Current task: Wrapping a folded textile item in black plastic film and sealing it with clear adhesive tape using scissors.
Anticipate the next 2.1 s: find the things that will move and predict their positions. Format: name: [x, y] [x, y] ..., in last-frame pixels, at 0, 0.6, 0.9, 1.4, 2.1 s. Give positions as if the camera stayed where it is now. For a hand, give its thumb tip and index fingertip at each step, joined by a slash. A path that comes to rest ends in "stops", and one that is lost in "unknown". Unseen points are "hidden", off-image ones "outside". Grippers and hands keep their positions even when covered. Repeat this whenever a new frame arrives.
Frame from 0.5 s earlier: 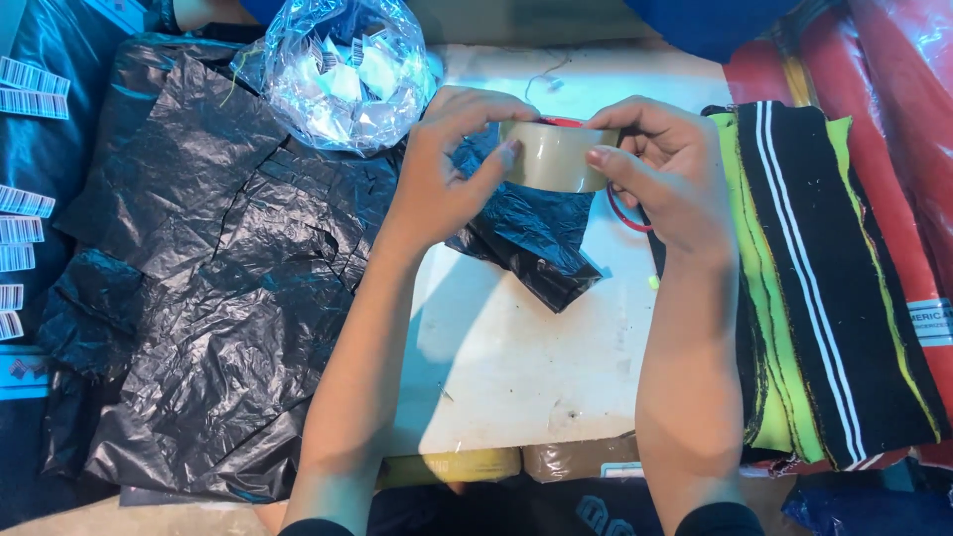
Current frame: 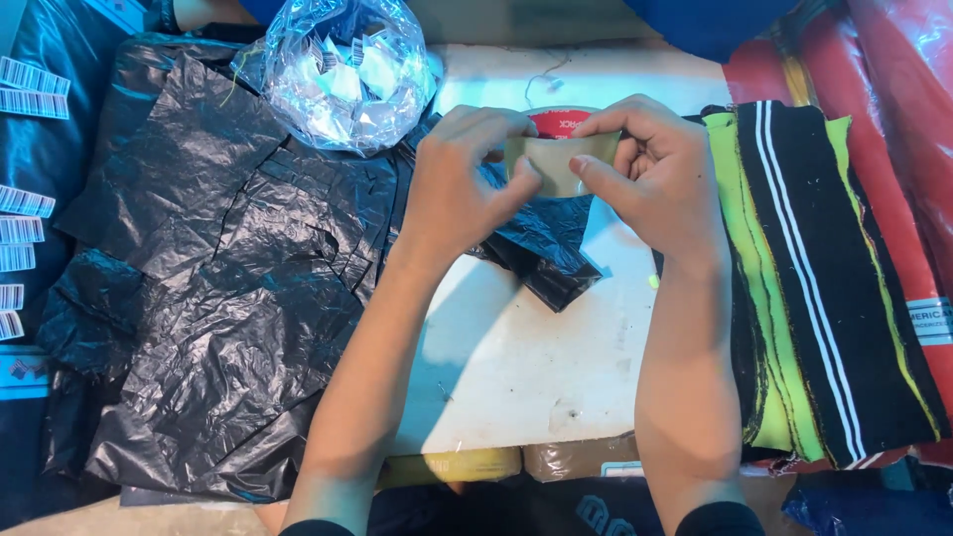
roll of clear adhesive tape: [561, 153] [543, 145] [536, 143] [539, 144] [528, 87]
left hand: [524, 164]/[531, 127] [533, 157]/[544, 117] [539, 160]/[543, 127] [537, 162]/[544, 130] [513, 120]/[497, 101]
right hand: [577, 155]/[579, 136] [573, 148]/[565, 125] [558, 162]/[561, 140] [562, 160]/[564, 140] [633, 113]/[634, 56]

